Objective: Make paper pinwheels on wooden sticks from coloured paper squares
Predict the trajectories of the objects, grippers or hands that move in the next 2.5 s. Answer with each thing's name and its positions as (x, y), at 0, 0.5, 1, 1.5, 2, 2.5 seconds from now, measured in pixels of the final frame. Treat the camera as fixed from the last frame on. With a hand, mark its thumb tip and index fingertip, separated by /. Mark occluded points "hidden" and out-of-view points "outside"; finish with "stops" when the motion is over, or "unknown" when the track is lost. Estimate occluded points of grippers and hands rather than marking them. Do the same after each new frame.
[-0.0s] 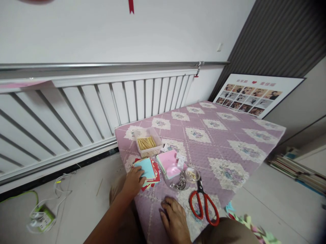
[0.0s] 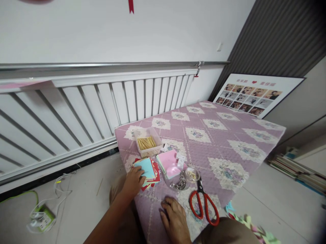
light blue paper square: (146, 169) (144, 165) (146, 167) (160, 181) (167, 188) (172, 189)
left hand: (144, 176)/(145, 173) (140, 171)/(143, 169) (141, 168)/(142, 165) (152, 179)/(150, 177) (158, 183)/(157, 183) (157, 183)/(164, 182)
right hand: (164, 211)/(161, 205) (164, 211)/(161, 205) (164, 211)/(162, 204) (181, 197)/(178, 194) (180, 203)/(177, 192) (182, 201)/(177, 193)

